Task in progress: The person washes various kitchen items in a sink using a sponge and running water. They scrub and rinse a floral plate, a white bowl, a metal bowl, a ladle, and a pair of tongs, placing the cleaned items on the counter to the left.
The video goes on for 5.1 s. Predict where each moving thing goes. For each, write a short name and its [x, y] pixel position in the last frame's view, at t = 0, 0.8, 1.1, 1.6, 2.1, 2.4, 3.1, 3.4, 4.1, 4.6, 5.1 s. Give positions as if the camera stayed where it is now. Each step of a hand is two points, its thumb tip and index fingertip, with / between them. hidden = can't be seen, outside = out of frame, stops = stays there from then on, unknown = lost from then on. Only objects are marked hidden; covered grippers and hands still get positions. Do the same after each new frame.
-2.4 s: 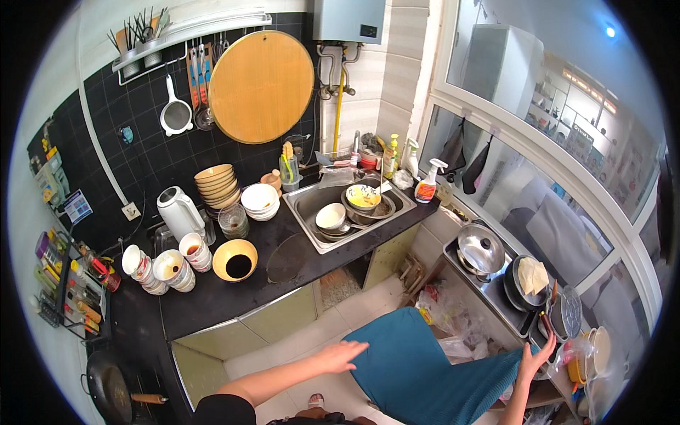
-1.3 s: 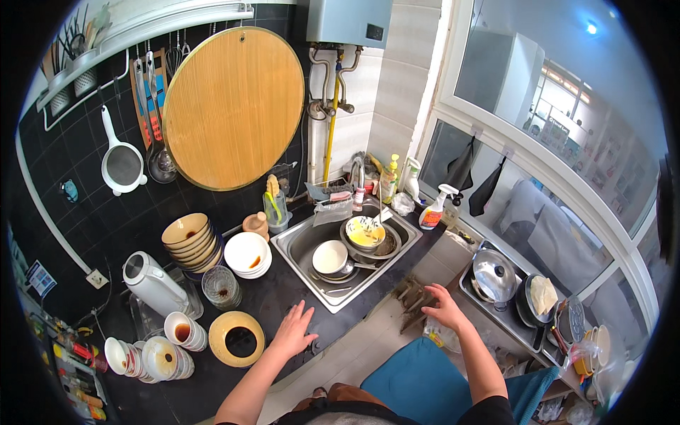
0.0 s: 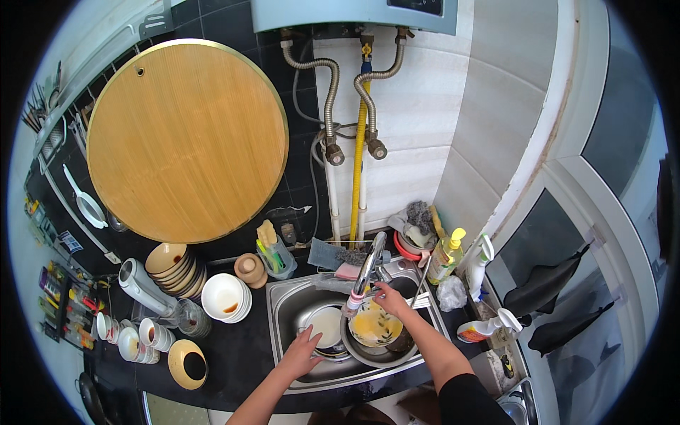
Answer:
large metal basin: [380, 338] [380, 338] [380, 338] [383, 334] [379, 335] [379, 335] [334, 330] [315, 325] stops
floral plate: [375, 323] [375, 323] [375, 323] [375, 323] [375, 324] [375, 325] [333, 319] [311, 315] stops
metal ladle: [419, 289] [419, 289] [419, 289] [419, 289] [416, 296] [419, 295] [395, 296] [371, 298] [352, 311] [346, 310] [349, 307]
left hand: [323, 358]/[321, 334] [352, 326]/[349, 318] [341, 320]/[344, 313] [352, 350]/[344, 347] [351, 351]/[346, 349] [348, 350]/[344, 347] [302, 345]/[297, 340] [282, 342]/[277, 337] [284, 340]/[278, 335] [285, 340]/[279, 334] [296, 347]/[289, 343]
right hand: [374, 299]/[376, 285] [368, 310]/[362, 311] [357, 311]/[347, 311] [413, 322]/[413, 316] [415, 331]/[411, 333] [417, 335]/[413, 336] [378, 332]/[373, 330] [359, 330]/[357, 322] [361, 328]/[358, 326] [370, 332]/[374, 320] [357, 324]/[366, 311]

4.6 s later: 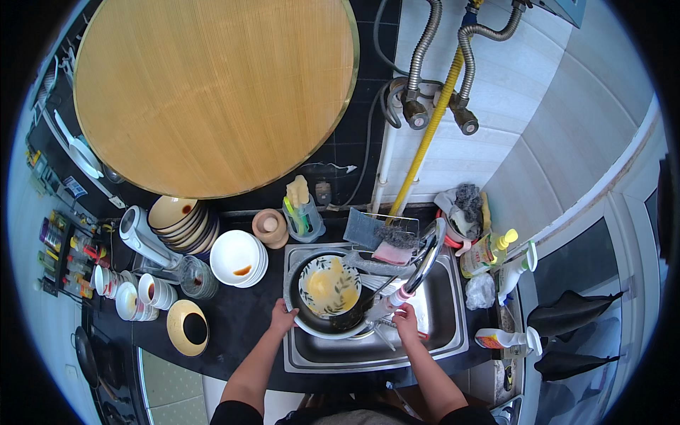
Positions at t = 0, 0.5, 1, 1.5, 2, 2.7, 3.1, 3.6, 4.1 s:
floral plate: [329, 286] [331, 288] [351, 292] [350, 286] [349, 288] [351, 286] [350, 286] [344, 282] [344, 288]
left hand: [297, 310]/[292, 303] [308, 321]/[301, 315] [311, 320]/[304, 314] [308, 321]/[300, 312] [300, 318]/[292, 310] [302, 316]/[293, 306] [301, 318]/[293, 306] [297, 314]/[293, 305] [300, 321]/[296, 310]
right hand: [391, 317]/[398, 305] [385, 314]/[398, 300] [383, 311]/[392, 302] [410, 306]/[413, 293] [427, 323]/[428, 315] [384, 324]/[383, 316] [393, 328]/[396, 322] [401, 334]/[405, 329] [422, 341]/[427, 335]

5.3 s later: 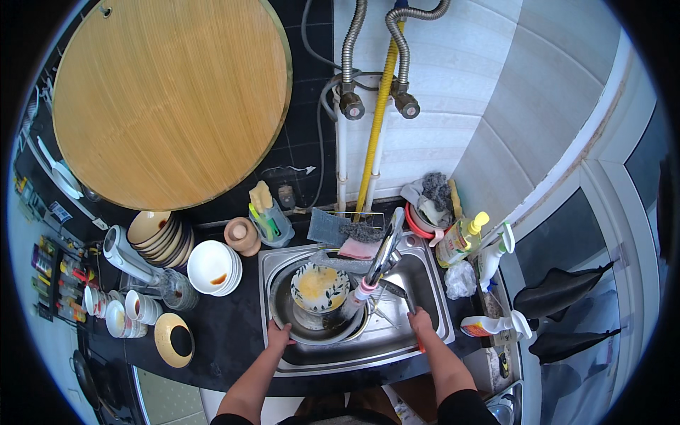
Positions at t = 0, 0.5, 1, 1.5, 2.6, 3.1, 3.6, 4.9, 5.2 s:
orange-handled scrub brush: [411, 311] [406, 312] [409, 326] stops
pink sponge cloth: [358, 249] [358, 249] [356, 250] [362, 248] [363, 332] [399, 304] [455, 243] [385, 326] [378, 306]
left hand: [290, 325]/[280, 317] [297, 318]/[276, 304] [326, 286]/[325, 270] [356, 262]/[341, 239] [364, 327]/[362, 322] [405, 289]/[403, 294] [452, 241]/[450, 231] [335, 328]/[334, 325] [319, 324]/[318, 321]
right hand: [409, 313]/[416, 308] [404, 322]/[411, 304] [372, 269]/[367, 256] [372, 249]/[372, 244] [372, 328]/[372, 323] [463, 263]/[467, 246] [470, 236]/[472, 217] [392, 308]/[399, 299] [387, 285]/[402, 276]

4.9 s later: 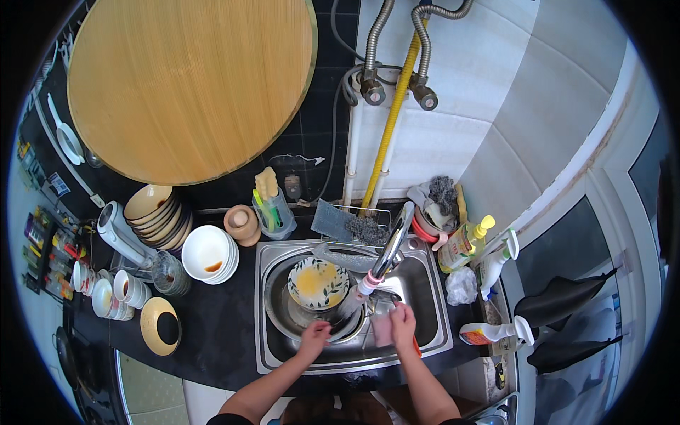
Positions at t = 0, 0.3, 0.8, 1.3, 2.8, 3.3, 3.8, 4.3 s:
floral plate: [318, 283] [318, 283] [318, 283] [318, 283] [309, 282] [305, 265] [299, 274] [308, 287]
pink sponge cloth: [382, 328] [378, 306] [372, 315] [378, 308] [371, 313] [367, 309] [368, 311] [373, 312]
left hand: [330, 328]/[329, 324] [314, 322]/[313, 318] [330, 342]/[328, 334] [317, 344]/[317, 332] [313, 305]/[304, 299] [292, 285]/[290, 287] [284, 289]/[281, 287] [289, 297]/[284, 293]
right hand: [391, 311]/[398, 302] [388, 286]/[403, 278] [384, 301]/[400, 293] [381, 295]/[393, 286] [376, 299]/[389, 290] [373, 297]/[384, 288] [371, 299]/[377, 293] [322, 325]/[325, 319]

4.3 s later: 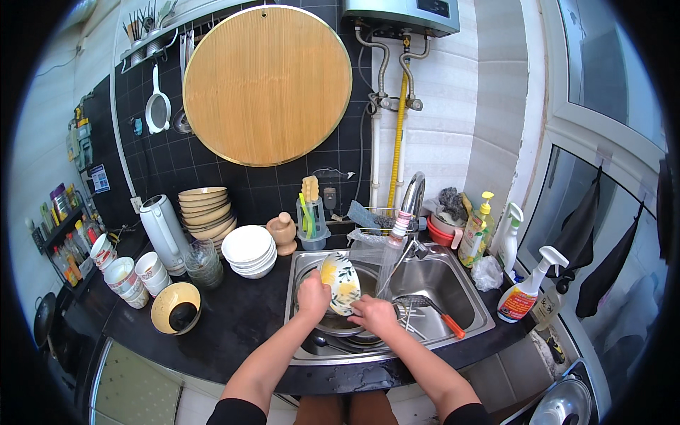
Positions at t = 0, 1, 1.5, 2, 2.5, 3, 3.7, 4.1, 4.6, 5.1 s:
floral plate: [340, 284] [352, 299] [355, 299] stops
pink sponge cloth: [406, 304] [417, 299] [420, 280] [428, 279] stops
left hand: [323, 285]/[318, 282] [334, 310]/[330, 303] [336, 316]/[329, 303] stops
right hand: [355, 317]/[358, 309] [409, 278]/[419, 270] [413, 257]/[424, 255] [417, 250]/[429, 250] [419, 249]/[432, 250] unknown

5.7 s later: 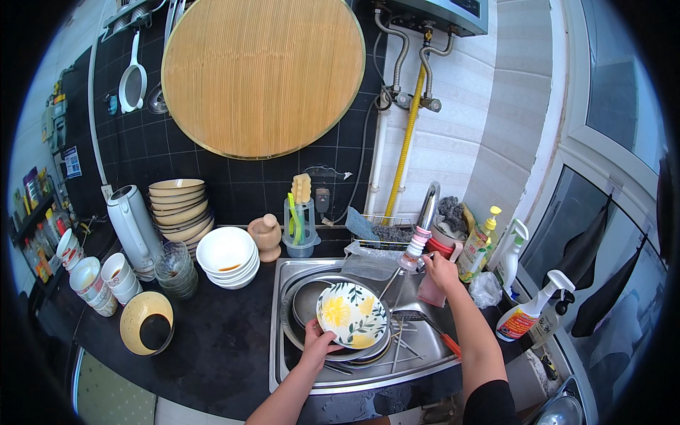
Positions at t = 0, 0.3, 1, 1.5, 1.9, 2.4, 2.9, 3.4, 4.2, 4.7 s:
floral plate: [352, 316] [352, 316] [352, 316] [347, 312] [349, 312] [327, 312] [312, 308] [341, 316] [339, 321] [318, 308]
pink sponge cloth: [431, 290] [432, 290] [432, 290] [392, 307] [336, 307] [332, 320] [336, 311] [316, 303] [321, 303] [336, 322]
right hand: [424, 257]/[433, 260] [424, 257]/[435, 260] [423, 261]/[435, 252] [398, 313]/[392, 301] [338, 325]/[332, 317] [332, 325]/[332, 310] [336, 308]/[353, 292] [315, 299]/[314, 279] [321, 296]/[321, 280] [339, 318]/[357, 297]

